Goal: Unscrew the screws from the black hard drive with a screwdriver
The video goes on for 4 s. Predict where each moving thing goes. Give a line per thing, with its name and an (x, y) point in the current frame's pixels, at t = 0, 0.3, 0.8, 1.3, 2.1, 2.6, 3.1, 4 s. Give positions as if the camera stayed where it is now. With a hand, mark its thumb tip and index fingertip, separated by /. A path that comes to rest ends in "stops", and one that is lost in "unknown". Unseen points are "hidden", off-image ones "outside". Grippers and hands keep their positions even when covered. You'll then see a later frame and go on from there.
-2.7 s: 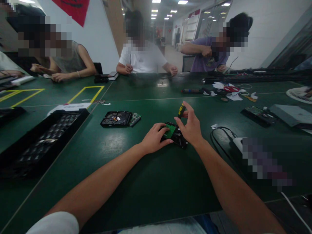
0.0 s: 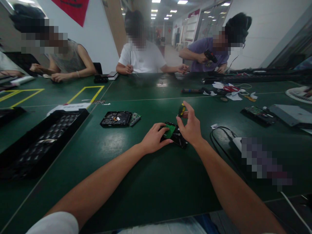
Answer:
black and yellow screwdriver: (181, 112) (182, 113) (182, 113) (182, 113) (182, 112) (182, 112) (182, 112) (175, 110)
right hand: (178, 117)/(185, 101) (178, 117)/(185, 101) (178, 117)/(185, 101) (178, 117)/(185, 102) (178, 117)/(185, 101) (179, 117)/(186, 101) (179, 117)/(185, 101) (174, 102)/(174, 105)

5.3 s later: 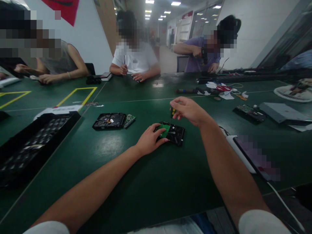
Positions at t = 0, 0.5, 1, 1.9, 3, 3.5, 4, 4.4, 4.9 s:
left hand: (167, 140)/(167, 129) (164, 136)/(164, 128) (153, 129)/(158, 127) (154, 129)/(158, 128) (158, 131)/(159, 131) (159, 131)/(161, 131) (161, 133)/(164, 130) (164, 137)/(165, 131) (164, 138)/(164, 132)

